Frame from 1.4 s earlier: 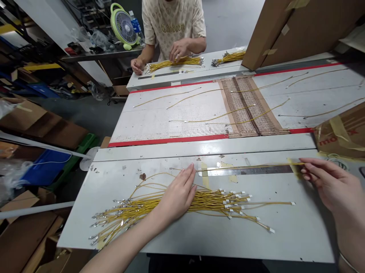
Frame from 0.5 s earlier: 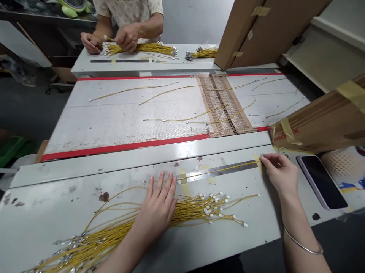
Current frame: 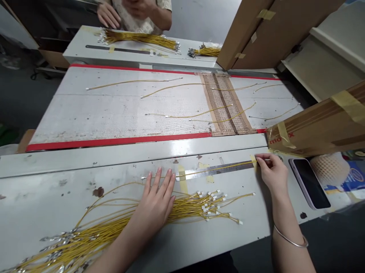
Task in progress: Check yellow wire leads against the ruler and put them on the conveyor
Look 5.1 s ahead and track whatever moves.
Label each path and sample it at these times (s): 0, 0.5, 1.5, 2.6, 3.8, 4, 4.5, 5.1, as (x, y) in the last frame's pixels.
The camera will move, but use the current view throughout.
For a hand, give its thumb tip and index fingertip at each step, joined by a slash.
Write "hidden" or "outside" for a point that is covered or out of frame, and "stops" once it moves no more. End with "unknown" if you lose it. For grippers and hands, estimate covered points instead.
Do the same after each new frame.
yellow wire lead: (202, 171) (199, 173) (191, 173) (251, 54) (179, 131) (197, 132) stops
left hand: (172, 194)/(176, 175) (176, 194)/(176, 175) (176, 194)/(175, 176) (175, 217)/(187, 201) (174, 217)/(184, 195) (178, 232)/(189, 200) (166, 213)/(183, 205) (219, 206)/(220, 206)
right hand: (258, 158)/(256, 157) (230, 159)/(230, 159) (183, 173)/(185, 178) (252, 55)/(254, 69) (173, 141)/(173, 143) (199, 171)/(199, 169) (207, 200)/(209, 199) (234, 209)/(222, 201)

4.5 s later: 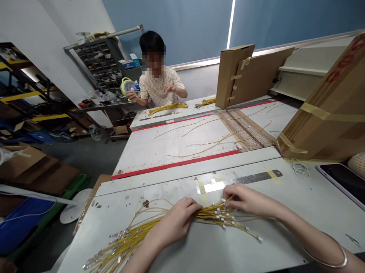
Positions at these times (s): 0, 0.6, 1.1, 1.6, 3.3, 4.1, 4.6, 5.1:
yellow wire lead: hidden (183, 212) (221, 195) (233, 188) (239, 176) (230, 176) (227, 178) (224, 179)
left hand: (192, 215)/(205, 210) (227, 197)/(230, 202) (204, 209)/(204, 221) (189, 208)/(193, 211) (188, 185)/(192, 189) (194, 212)/(194, 188) (201, 206)/(198, 184) (200, 205)/(198, 183)
right hand: (225, 204)/(227, 205) (234, 193)/(229, 194) (267, 163)/(265, 170) (275, 162)/(289, 178) (283, 163)/(284, 164) unknown

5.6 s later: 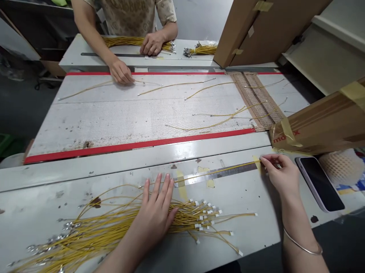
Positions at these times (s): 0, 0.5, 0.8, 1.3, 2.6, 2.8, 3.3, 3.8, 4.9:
yellow wire lead: (202, 174) (202, 177) (202, 178) (199, 176) (173, 96) (158, 131) (194, 131) stops
left hand: (176, 205)/(176, 180) (176, 204)/(174, 181) (178, 204)/(175, 181) (177, 204)/(175, 181) (169, 235)/(180, 217) (170, 243)/(183, 222) (155, 213)/(172, 197) (177, 216)/(186, 202) (186, 210)/(190, 214)
right hand: (262, 157)/(264, 159) (228, 166)/(226, 165) (182, 180)/(184, 181) (184, 178)/(186, 182) (167, 97)/(168, 101) (150, 129)/(151, 131) (161, 160)/(161, 162) (199, 206)/(203, 210) (198, 215)/(193, 210)

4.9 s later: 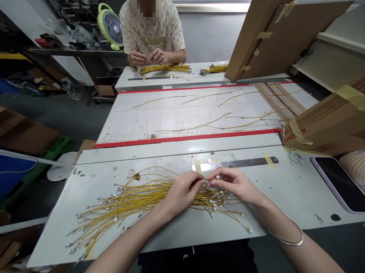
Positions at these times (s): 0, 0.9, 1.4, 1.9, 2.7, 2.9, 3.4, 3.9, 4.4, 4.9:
yellow wire lead: (165, 191) (231, 167) (292, 145) (262, 158) (227, 166) (226, 164) (224, 160) (226, 161) (216, 165) (214, 165)
left hand: (203, 180)/(205, 184) (178, 186)/(182, 185) (239, 169)/(248, 147) (203, 170)/(207, 175) (177, 192)/(183, 181) (188, 184)/(190, 166) (189, 184)/(191, 166) stops

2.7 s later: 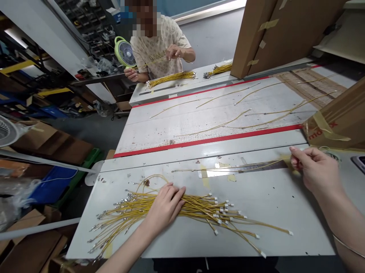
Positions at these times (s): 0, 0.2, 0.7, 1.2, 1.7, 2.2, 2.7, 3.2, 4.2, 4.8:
yellow wire lead: (237, 170) (232, 169) (228, 163) (227, 161) (220, 162) (219, 162) (218, 164) (220, 166) (210, 171) (204, 166)
left hand: (183, 198)/(189, 187) (194, 190)/(195, 172) (196, 190)/(197, 171) (197, 189)/(198, 171) (198, 189)/(198, 169) (199, 189)/(199, 169) (199, 188)/(198, 168) (198, 189)/(199, 170) stops
right hand: (287, 145)/(299, 156) (286, 147)/(297, 157) (288, 150)/(292, 153) (299, 150)/(302, 149) (291, 155)/(294, 158) (292, 156)/(298, 160) (292, 157)/(299, 159) (296, 158)/(298, 156) (208, 169)/(210, 171) (205, 169)/(207, 173)

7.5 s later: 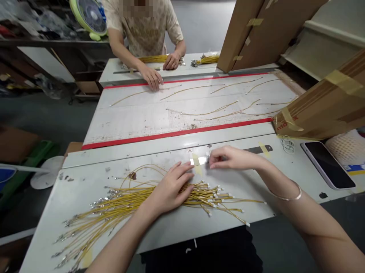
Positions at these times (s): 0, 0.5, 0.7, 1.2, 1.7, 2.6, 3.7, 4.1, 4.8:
yellow wire lead: hidden hidden hidden (152, 197) (234, 154) (225, 155) (217, 157) (218, 156) (212, 155)
left hand: (191, 183)/(195, 177) (199, 195)/(200, 193) (200, 194)/(201, 199) (194, 187)/(200, 187) (179, 176)/(183, 176) (182, 171)/(185, 154) (192, 178)/(192, 158) (192, 178)/(191, 158) (193, 177)/(190, 161)
right hand: (209, 166)/(211, 168) (212, 179)/(215, 181) (210, 194)/(212, 192) (201, 183)/(195, 187) (297, 128)/(304, 137) (267, 139)/(272, 139) (265, 142)/(267, 144) (265, 142)/(266, 143) (229, 145)/(228, 147)

